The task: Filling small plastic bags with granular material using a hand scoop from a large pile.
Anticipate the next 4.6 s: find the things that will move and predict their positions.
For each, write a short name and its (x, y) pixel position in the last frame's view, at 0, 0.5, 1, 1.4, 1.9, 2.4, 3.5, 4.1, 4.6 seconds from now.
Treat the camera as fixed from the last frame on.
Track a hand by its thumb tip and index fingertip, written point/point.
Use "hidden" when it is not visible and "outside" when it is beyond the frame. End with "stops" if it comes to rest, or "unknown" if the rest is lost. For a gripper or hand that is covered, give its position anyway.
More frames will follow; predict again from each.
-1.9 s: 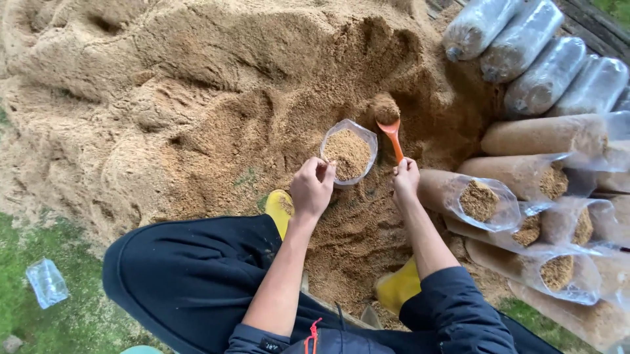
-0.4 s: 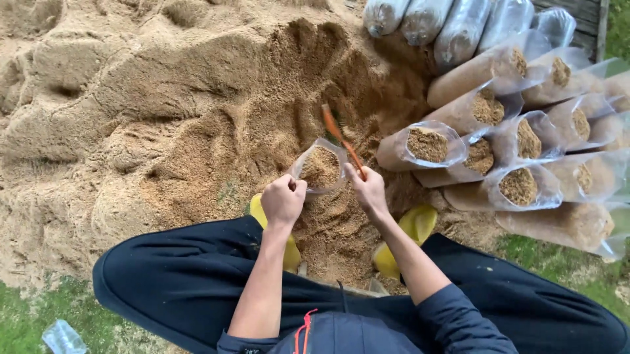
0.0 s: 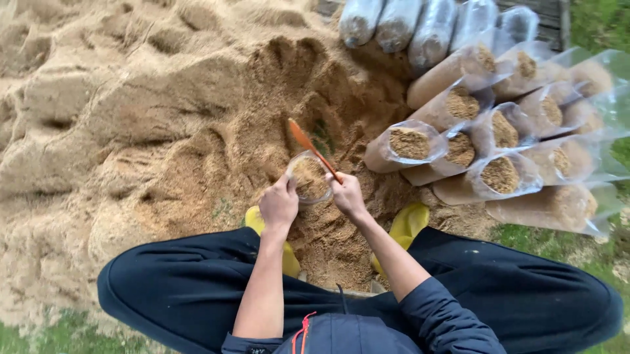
orange plastic scoop: (312, 149) (306, 158) (310, 145) (305, 163) (354, 169) (351, 151) (345, 138) (321, 158) (311, 141)
clear plastic bag of sawdust: (309, 178) (309, 185) (314, 181) (306, 195) (307, 191) (307, 194) (302, 174) (304, 196) (297, 187)
left hand: (294, 174)/(296, 186) (290, 193)/(286, 202) (291, 185)/(292, 206) (294, 199)/(286, 210) (296, 193)/(286, 209) (290, 192)/(283, 209) (278, 168)/(284, 187) (280, 189)/(283, 215) (272, 179)/(276, 200)
right hand: (325, 175)/(327, 190) (334, 179)/(337, 188) (337, 173)/(338, 184) (326, 187)/(337, 196) (358, 185)/(356, 193) (357, 170)/(354, 173) (361, 170)/(357, 171) (335, 170)/(332, 172) (336, 155)/(329, 159)

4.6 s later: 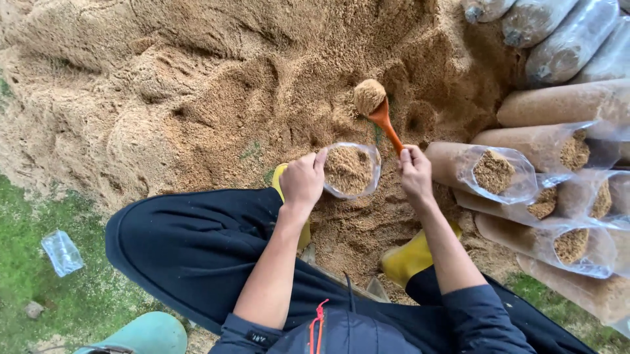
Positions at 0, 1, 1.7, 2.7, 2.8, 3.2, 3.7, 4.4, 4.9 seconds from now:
orange plastic scoop: (383, 119) (362, 136) (383, 119) (402, 119) (390, 120) (370, 130) (409, 134) (403, 129) (404, 124)
clear plastic bag of sawdust: (349, 170) (355, 172) (351, 166) (358, 167) (360, 169) (373, 172) (363, 168) stops
left hand: (328, 151)/(320, 173) (333, 153)/(325, 174) (324, 146)/(321, 168) (337, 154)/(326, 161) (340, 153)/(332, 150) (388, 180)/(377, 158) (377, 182)/(371, 180) (367, 175)/(360, 170) (361, 167)/(362, 162)
right hand: (405, 149)/(394, 149) (380, 154)/(376, 156) (409, 148)/(399, 149) (432, 152)/(420, 154) (421, 154)/(409, 157) (406, 160)/(394, 160) (418, 162)/(413, 164) (406, 154)/(403, 155) (414, 153)/(409, 153)

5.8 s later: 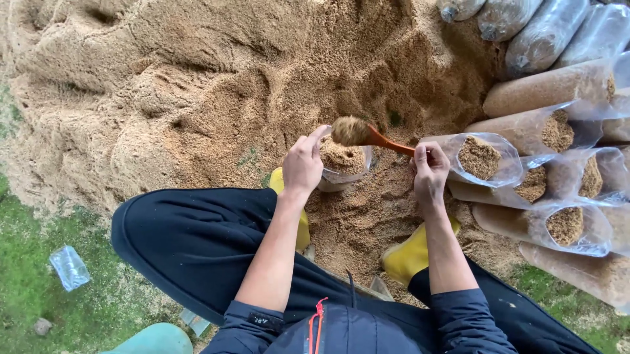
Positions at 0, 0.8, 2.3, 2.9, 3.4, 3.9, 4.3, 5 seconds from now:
orange plastic scoop: (374, 139) (363, 135) (387, 117) (343, 134) (375, 117) (385, 164) (411, 163) (409, 143)
clear plastic bag of sawdust: (344, 160) (348, 168) (346, 155) (350, 166) (346, 160) (349, 156) (351, 156) (352, 151)
left hand: (316, 141)/(326, 128) (321, 160)/(333, 161) (317, 153)/(331, 149) (318, 169)/(335, 178) (316, 161)/(327, 168) (320, 157)/(330, 160) (326, 151)/(332, 149) (381, 180)/(370, 157)
right hand: (420, 143)/(412, 153) (384, 148)/(378, 154) (421, 140)/(411, 141) (358, 154)/(354, 154) (403, 140)/(397, 137) (428, 189)/(421, 185) (428, 187)/(417, 200) (406, 178)/(395, 197)

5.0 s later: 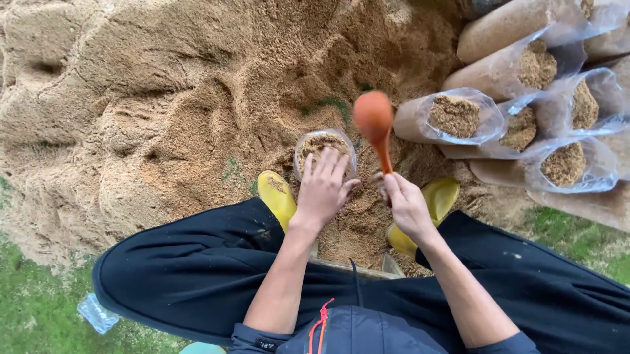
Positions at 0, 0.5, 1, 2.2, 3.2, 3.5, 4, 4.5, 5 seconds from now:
orange plastic scoop: (379, 136) (363, 136) (384, 169) (353, 151) (368, 177) (353, 142) (379, 156) outside outside
clear plastic bag of sawdust: (325, 155) (326, 161) (332, 176) (331, 179) (335, 166) (332, 159) (371, 183) outside outside
left hand: (361, 180)/(346, 156) (313, 157)/(292, 172) (299, 166)/(297, 193) (314, 180)/(308, 197) (306, 175)/(300, 204) (308, 168)/(302, 182) (327, 168)/(319, 188) outside outside
right hand: (384, 174)/(378, 196) (349, 165)/(360, 164) (362, 179)/(373, 197) (355, 178)/(357, 186) (364, 176)/(377, 194) (360, 168)/(368, 174) (415, 194)/(411, 187) outside outside

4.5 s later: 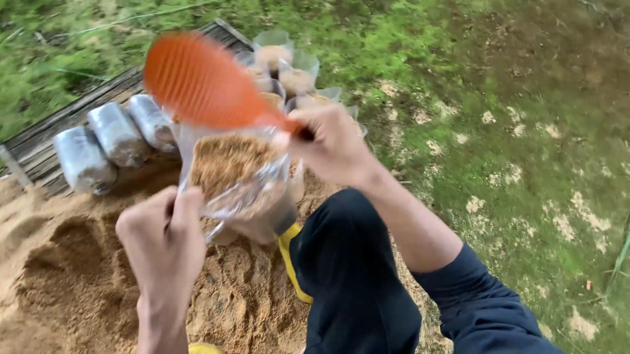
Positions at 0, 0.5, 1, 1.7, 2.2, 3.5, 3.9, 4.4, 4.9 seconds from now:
orange plastic scoop: (231, 98) (398, 60) (352, 119) (349, 109) (382, 138) (135, 154) outside outside outside
clear plastic bag of sawdust: (239, 179) (368, 122) (339, 147) (336, 136) (339, 137) (240, 140) stops
left hand: (192, 194)/(196, 233) (326, 123)/(316, 143) (313, 157)/(307, 168) (317, 149)/(317, 155) (317, 149)/(316, 155) (101, 197)/(99, 192) outside outside outside
right hand: (274, 144)/(290, 153) (403, 102)/(416, 124) (359, 142)/(371, 151) (352, 127)/(359, 137) (368, 148)/(362, 151) (186, 183)/(185, 188) outside outside outside

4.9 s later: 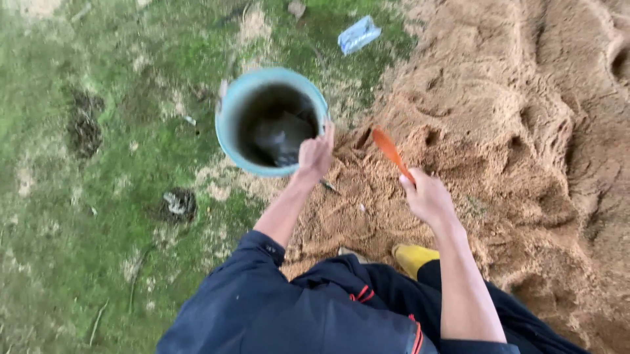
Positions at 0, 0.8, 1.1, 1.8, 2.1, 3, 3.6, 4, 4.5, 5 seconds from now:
orange plastic scoop: (394, 157) (374, 174) (383, 164) outside outside outside outside outside outside outside
empty clear plastic bag: hidden (290, 156) (292, 162) outside outside outside outside outside (545, 342) (579, 335)
left hand: (325, 149)/(332, 120) (321, 164)/(319, 165) (341, 138)/(350, 128) outside outside outside (556, 351)/(559, 350) outside/(539, 348) (536, 317)/(529, 315) (594, 323)/(573, 308)
right hand: (401, 178)/(401, 183) (390, 192)/(385, 195) (398, 188)/(395, 187) (595, 227)/outside outside outside outside outside outside outside

